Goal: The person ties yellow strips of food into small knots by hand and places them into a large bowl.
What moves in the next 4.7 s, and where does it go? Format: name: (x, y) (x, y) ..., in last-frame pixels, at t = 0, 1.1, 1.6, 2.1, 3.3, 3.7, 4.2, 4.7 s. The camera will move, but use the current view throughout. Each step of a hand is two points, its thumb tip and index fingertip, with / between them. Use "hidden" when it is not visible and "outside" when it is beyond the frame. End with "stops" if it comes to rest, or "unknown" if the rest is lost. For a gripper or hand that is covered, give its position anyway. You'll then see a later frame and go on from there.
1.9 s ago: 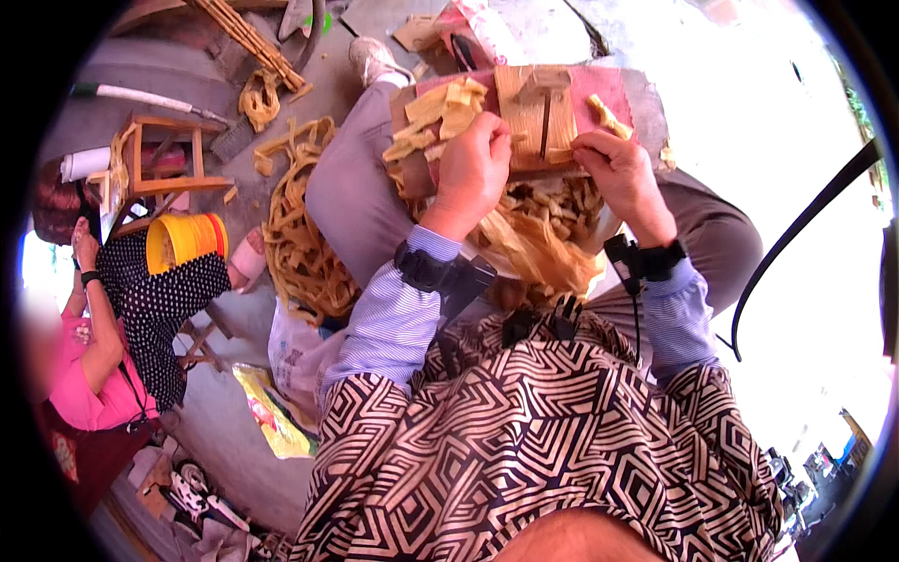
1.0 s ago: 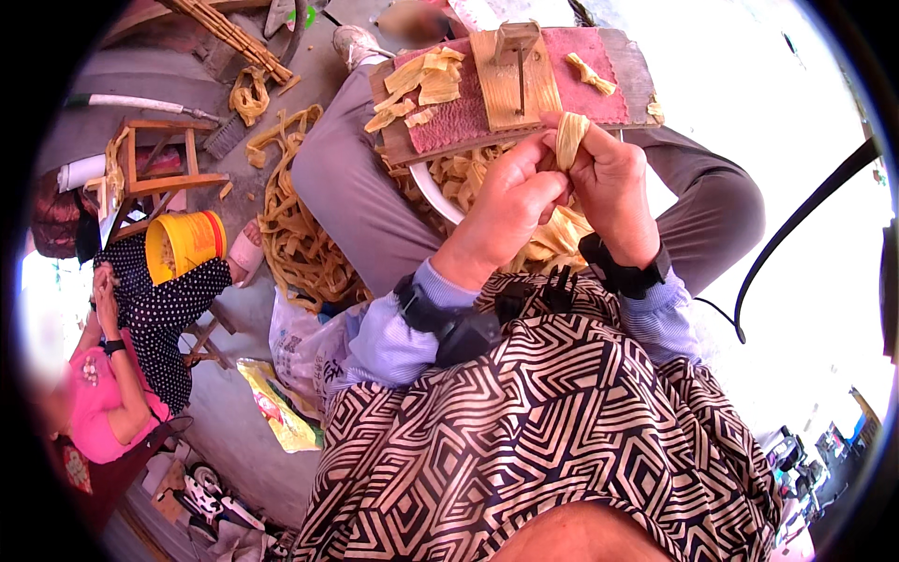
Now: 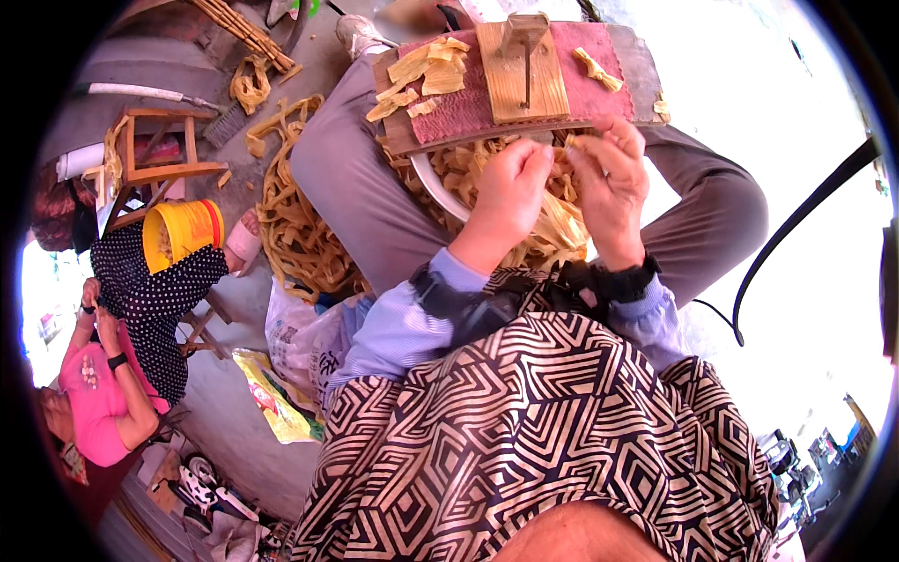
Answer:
long yellow food strip: (560, 148) (543, 93) (512, 99) (502, 114) (529, 176) (539, 189) (593, 262) (571, 153)
small yellow food knot: hidden hidden (578, 108) (559, 159) hidden hidden hidden hidden
left hand: (556, 159)/(560, 169) (519, 94)/(526, 92) (500, 104)/(508, 96) (525, 152)/(522, 108) (522, 186)/(534, 180) (570, 221)/(581, 222) (583, 174)/(600, 185) (559, 179)/(572, 172)
right hand: (574, 158)/(577, 144) (580, 90)/(578, 89) (603, 109)/(583, 103) (592, 151)/(587, 156) (572, 196)/(577, 186) (542, 197)/(551, 183) (583, 275)/(562, 270) (574, 147)/(567, 132)

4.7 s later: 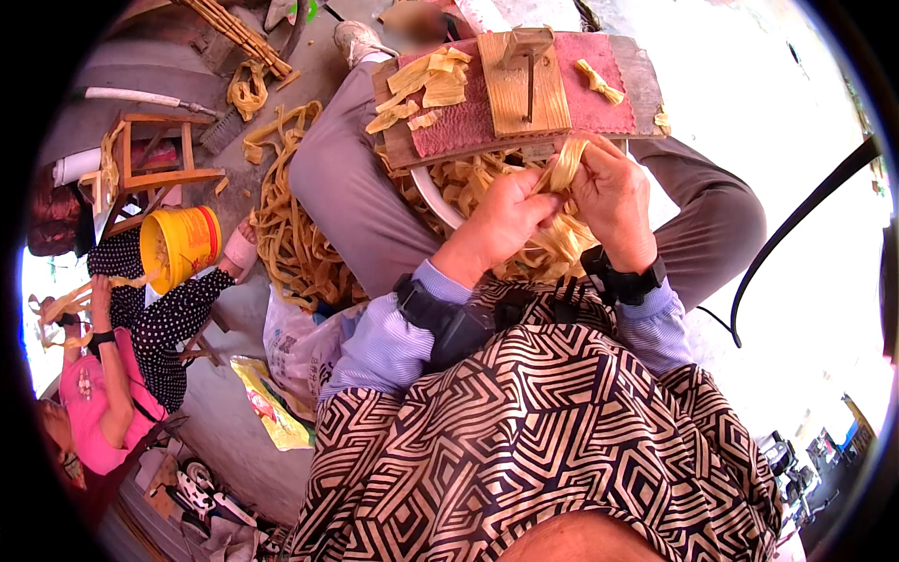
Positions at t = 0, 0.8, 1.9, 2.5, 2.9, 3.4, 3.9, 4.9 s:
long yellow food strip: (565, 166) (574, 185) (547, 162) (555, 185) (549, 200) (533, 208) (569, 215) (536, 114)
left hand: (554, 193)/(566, 185) (552, 204)/(563, 215) (565, 205)/(554, 206) (551, 192)/(557, 195) (544, 197)/(550, 218) (521, 213)/(528, 228) (548, 214)/(550, 231) (502, 102)/(495, 99)
right hand: (568, 160)/(561, 145) (579, 162)/(578, 156) (582, 172)/(566, 137) (571, 196)/(574, 168) (564, 206)/(556, 183) (578, 218)/(571, 183) (581, 233)/(575, 214) (575, 114)/(571, 109)

